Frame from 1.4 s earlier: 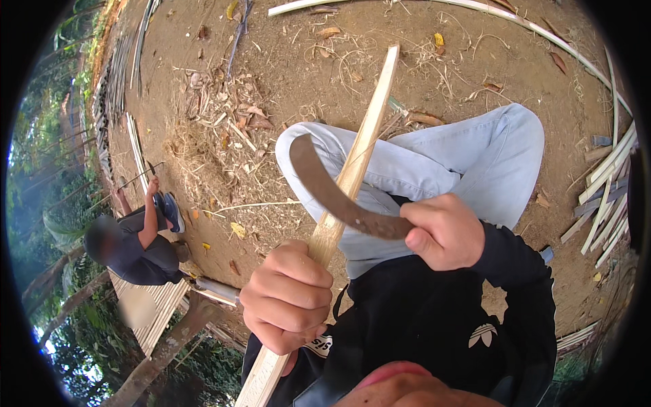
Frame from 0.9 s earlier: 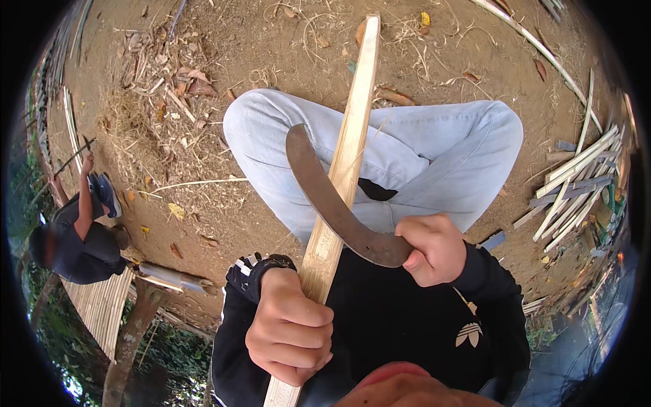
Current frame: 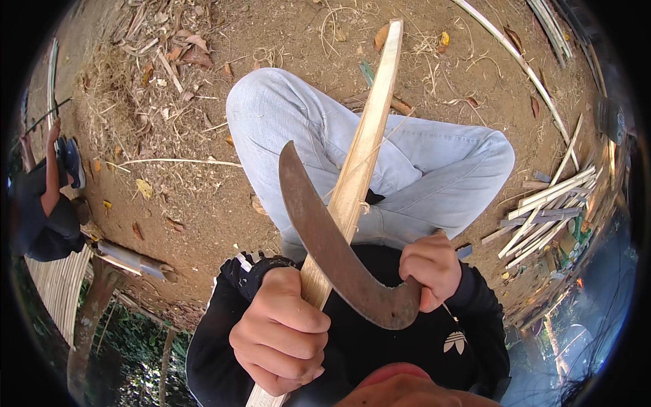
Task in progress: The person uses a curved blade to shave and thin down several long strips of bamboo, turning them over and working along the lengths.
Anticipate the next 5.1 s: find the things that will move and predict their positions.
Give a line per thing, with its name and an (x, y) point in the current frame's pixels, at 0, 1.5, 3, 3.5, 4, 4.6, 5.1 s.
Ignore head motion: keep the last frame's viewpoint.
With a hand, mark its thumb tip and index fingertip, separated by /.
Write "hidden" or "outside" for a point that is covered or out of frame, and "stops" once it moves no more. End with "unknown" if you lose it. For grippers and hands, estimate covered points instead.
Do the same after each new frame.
long flat bamboo strip: (343, 214) (333, 225) (332, 207) (332, 215) (349, 226) (343, 261) (353, 234)
curved sickle with wooden handle: (361, 290) (346, 282) (373, 160) (355, 180) (309, 302) (340, 231) (337, 249)
left hand: (319, 366)/(313, 358) (285, 404)/(306, 366) outside/(296, 377) outside/(302, 381) (335, 379)/(322, 372) (348, 354)/(326, 349) (342, 348)/(326, 343)
right hand: (414, 294)/(414, 260) (402, 301)/(400, 264) (411, 228)/(398, 207) (408, 225)/(398, 210) (393, 304)/(387, 260) (398, 266)/(390, 242) (398, 276)/(396, 250)

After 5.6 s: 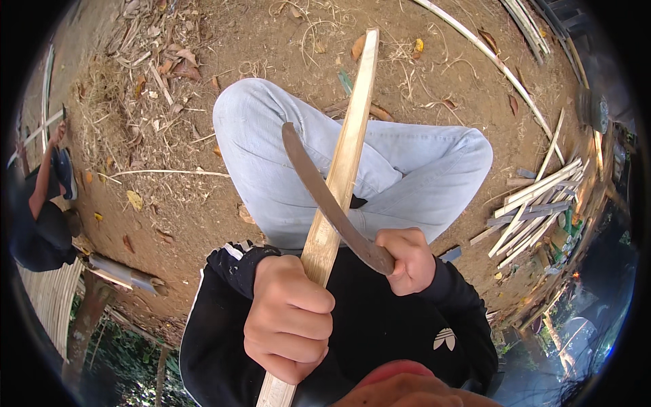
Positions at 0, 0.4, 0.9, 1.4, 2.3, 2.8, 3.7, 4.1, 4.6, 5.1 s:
long flat bamboo strip: (324, 234) (330, 227) (330, 227) (326, 229) (319, 222) (312, 195) (291, 148) (344, 54) hidden hidden
curved sickle with wooden handle: (346, 230) (360, 205) (361, 200) (356, 206) (344, 221) (349, 206) (367, 103) (403, 83) (415, 103) (425, 106)
left hand: (328, 344)/(308, 339) (331, 346)/(316, 344) (329, 347)/(317, 343) (323, 348)/(314, 343) (305, 374)/(310, 348) (302, 393)/(289, 368) outside/(220, 400) unknown
right hand: (391, 262)/(384, 249) (399, 252)/(391, 239) (399, 256)/(391, 239) (393, 263)/(390, 243) (394, 254)/(385, 235) (404, 232)/(384, 218) (396, 152)/(373, 164) (410, 78)/(390, 100) (447, 90)/(424, 91) (451, 91)/(426, 92)

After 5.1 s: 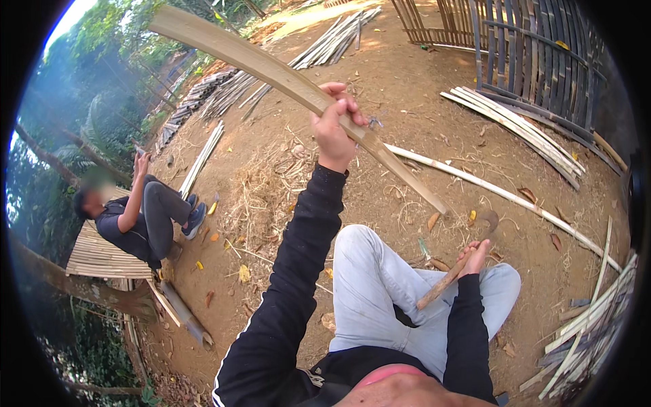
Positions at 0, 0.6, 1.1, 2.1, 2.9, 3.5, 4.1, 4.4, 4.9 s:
long flat bamboo strip: (317, 100) (385, 198) (384, 208) (396, 219) (396, 226) (391, 224) (372, 230) (365, 237) (361, 238)
curved sickle with wooden handle: (470, 255) (397, 240) (390, 237) (402, 240) (405, 237) (401, 236) (405, 234) (398, 237) (406, 237)
left hand: (341, 102)/(341, 86) (316, 173)/(344, 192) (343, 186)/(343, 215) (369, 218)/(359, 238) (363, 245)/(347, 250) (345, 223)/(334, 241) (312, 224)/(311, 247) (300, 232)/(304, 258) (298, 227)/(301, 253)
right hand: (487, 240)/(470, 245) (411, 265)/(403, 276) (418, 263)/(401, 275) (432, 257)/(407, 275) (427, 260)/(408, 273) (415, 253)/(408, 264) (414, 255)/(406, 271) (405, 255)/(401, 271) (408, 253)/(404, 269)

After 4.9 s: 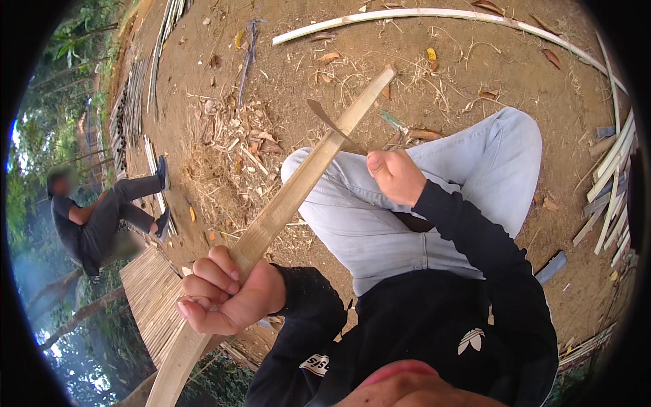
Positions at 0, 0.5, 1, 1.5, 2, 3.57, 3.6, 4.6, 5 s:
long flat bamboo strip: (271, 221) (264, 220) (268, 214) (236, 204) (216, 189) (110, 114) (97, 99) hidden hidden
curved sickle with wooden handle: (351, 141) (343, 145) (346, 136) (335, 129) (329, 126) (411, 138) (416, 131) (460, 70) (430, 89)
left hand: (180, 302)/(214, 306) (173, 298)/(205, 302) (173, 297)/(203, 302) (145, 263)/(175, 273) (130, 229)/(160, 245) (97, 88)/(131, 92) (90, 84)/(125, 84) unknown
right hand: (365, 165)/(374, 181) (360, 165)/(370, 180) (361, 158)/(372, 174) (358, 136)/(371, 155) (353, 129)/(367, 147) (402, 143)/(400, 156) (409, 134)/(404, 147) (445, 48)/(450, 43) (400, 107)/(401, 99)

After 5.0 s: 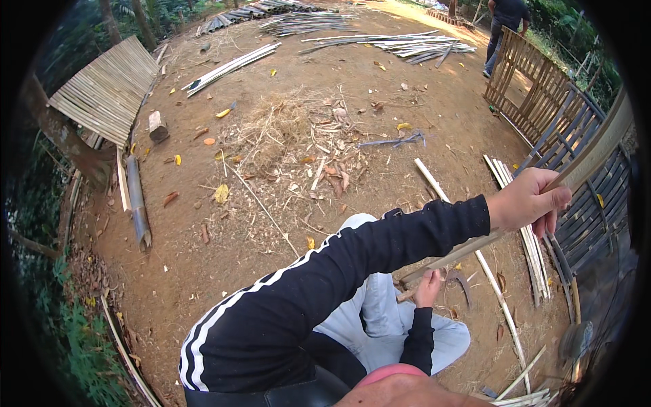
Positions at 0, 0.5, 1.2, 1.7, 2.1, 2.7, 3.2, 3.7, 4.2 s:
long flat bamboo strip: (554, 190) (531, 236) (502, 191) (484, 194) (467, 191) (439, 176) (427, 228) (409, 242) (409, 242)
left hand: (569, 191)/(559, 207) (498, 257)/(497, 245) (441, 258)/(441, 255) (415, 270)/(416, 262) (422, 261)/(427, 252) (427, 246)/(434, 239) (422, 248)/(429, 251) (405, 223)/(421, 240) (408, 225)/(423, 240)
right hand: (427, 270)/(428, 268) (441, 276)/(436, 275) (407, 281)/(409, 280) (397, 286)/(402, 286) (401, 282)/(414, 274) (404, 282)/(402, 277) (410, 288)/(403, 277) (393, 308)/(385, 312) (390, 298)/(381, 311)

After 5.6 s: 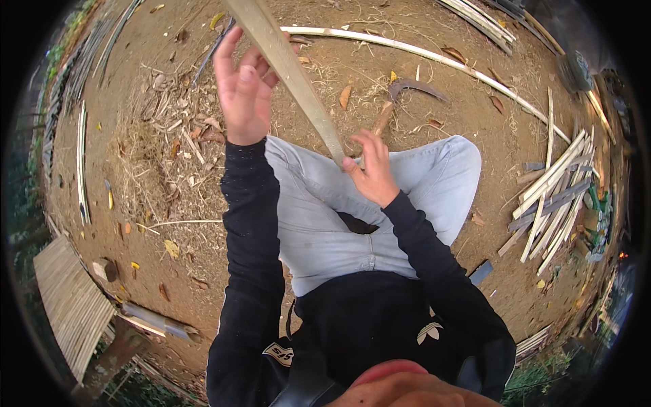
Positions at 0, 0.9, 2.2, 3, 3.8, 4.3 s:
long flat bamboo strip: (290, 73) outside (273, 105) (241, 118) (177, 143) (169, 134)
curved sickle with wooden handle: (392, 102) (476, 79) (317, 157) (333, 140) (335, 145) (328, 143)
right hand: (349, 157)/(357, 139) (452, 105)/(434, 94) (353, 219)/(335, 208) (359, 195)/(346, 188) (357, 187)/(342, 175) (347, 182)/(346, 174)

